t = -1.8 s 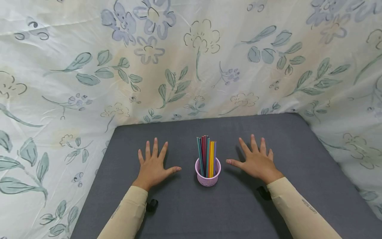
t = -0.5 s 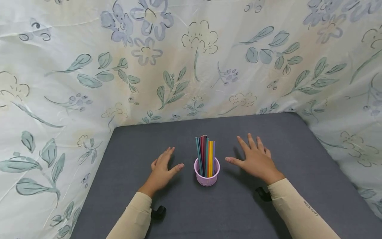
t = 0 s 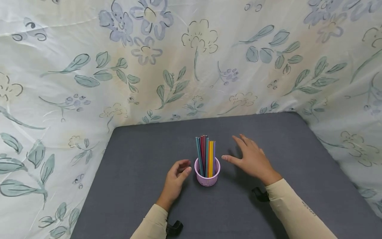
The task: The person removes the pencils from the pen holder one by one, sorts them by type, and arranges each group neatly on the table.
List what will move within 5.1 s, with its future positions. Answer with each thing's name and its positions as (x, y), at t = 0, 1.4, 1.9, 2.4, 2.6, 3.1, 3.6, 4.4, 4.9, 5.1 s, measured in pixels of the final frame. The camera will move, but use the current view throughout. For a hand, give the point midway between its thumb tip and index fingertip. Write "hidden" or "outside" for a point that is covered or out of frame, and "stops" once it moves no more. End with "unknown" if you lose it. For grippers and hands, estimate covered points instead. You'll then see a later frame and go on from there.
purple pencil with orange eraser: (214, 159) (216, 159) (216, 158) (217, 157) (217, 156) (219, 152) (224, 148) (233, 150) (234, 155) (235, 156)
left hand: (191, 166) (199, 168) stops
right hand: (230, 147) (217, 149) (218, 147) (219, 144) (220, 143) (224, 138) (231, 133) (238, 133) (237, 138) (238, 140)

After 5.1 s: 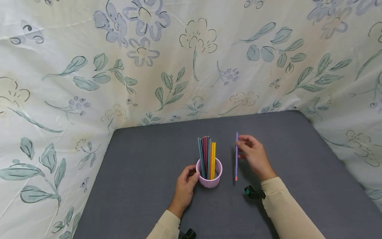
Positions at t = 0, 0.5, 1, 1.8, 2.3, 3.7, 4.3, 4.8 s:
purple pencil with orange eraser: (237, 157) (239, 160) (239, 164) (238, 166) (239, 167) stops
right hand: (239, 140) (241, 143) (239, 148) (237, 152) (238, 152) (228, 153) (218, 153) (215, 155)

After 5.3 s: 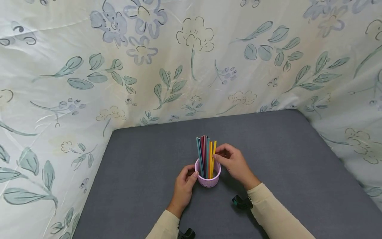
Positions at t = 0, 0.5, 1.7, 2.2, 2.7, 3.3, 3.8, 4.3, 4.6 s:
yellow pencil with blue eraser: (214, 160) (214, 158) (222, 150) (226, 146) (229, 147) (232, 150) (236, 154) (240, 156) (241, 157)
right hand: (216, 154) (217, 152) (224, 144) (229, 138) (231, 138) (234, 140) (238, 144) (241, 145) (242, 146)

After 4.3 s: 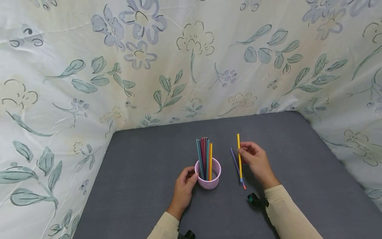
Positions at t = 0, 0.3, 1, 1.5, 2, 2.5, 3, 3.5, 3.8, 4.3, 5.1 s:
yellow pencil with blue eraser: (240, 158) (241, 159) (241, 164) (242, 167) (242, 168) (241, 170) (241, 169) (242, 170) (242, 170) (242, 170) hidden
right hand: (240, 148) (241, 149) (241, 154) (240, 157) (241, 157) (241, 158) (241, 156) (241, 155) (240, 154) (233, 153) (223, 155)

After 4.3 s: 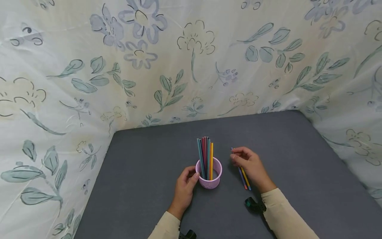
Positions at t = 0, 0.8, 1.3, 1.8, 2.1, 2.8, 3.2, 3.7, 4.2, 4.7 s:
yellow pencil with blue eraser: (212, 161) (212, 161) (212, 161) (212, 161) (210, 162) (211, 162) (212, 161) (215, 160) (216, 158) (218, 155)
right hand: (233, 154) (223, 156) (218, 155) (214, 153) (212, 152) (212, 153) (214, 151) (217, 149) (220, 145) (222, 143)

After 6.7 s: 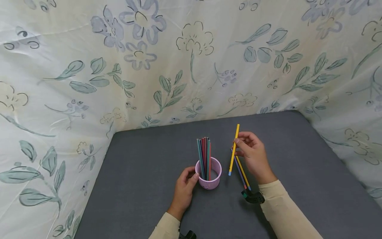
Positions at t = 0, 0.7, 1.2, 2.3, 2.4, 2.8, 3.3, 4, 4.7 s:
yellow pencil with blue eraser: (234, 149) (240, 153) (243, 157) (247, 163) (246, 165) (246, 167) (245, 168) stops
right hand: (238, 137) (243, 140) (244, 145) (245, 151) (245, 152) (244, 155) (242, 157) (241, 156) (240, 154)

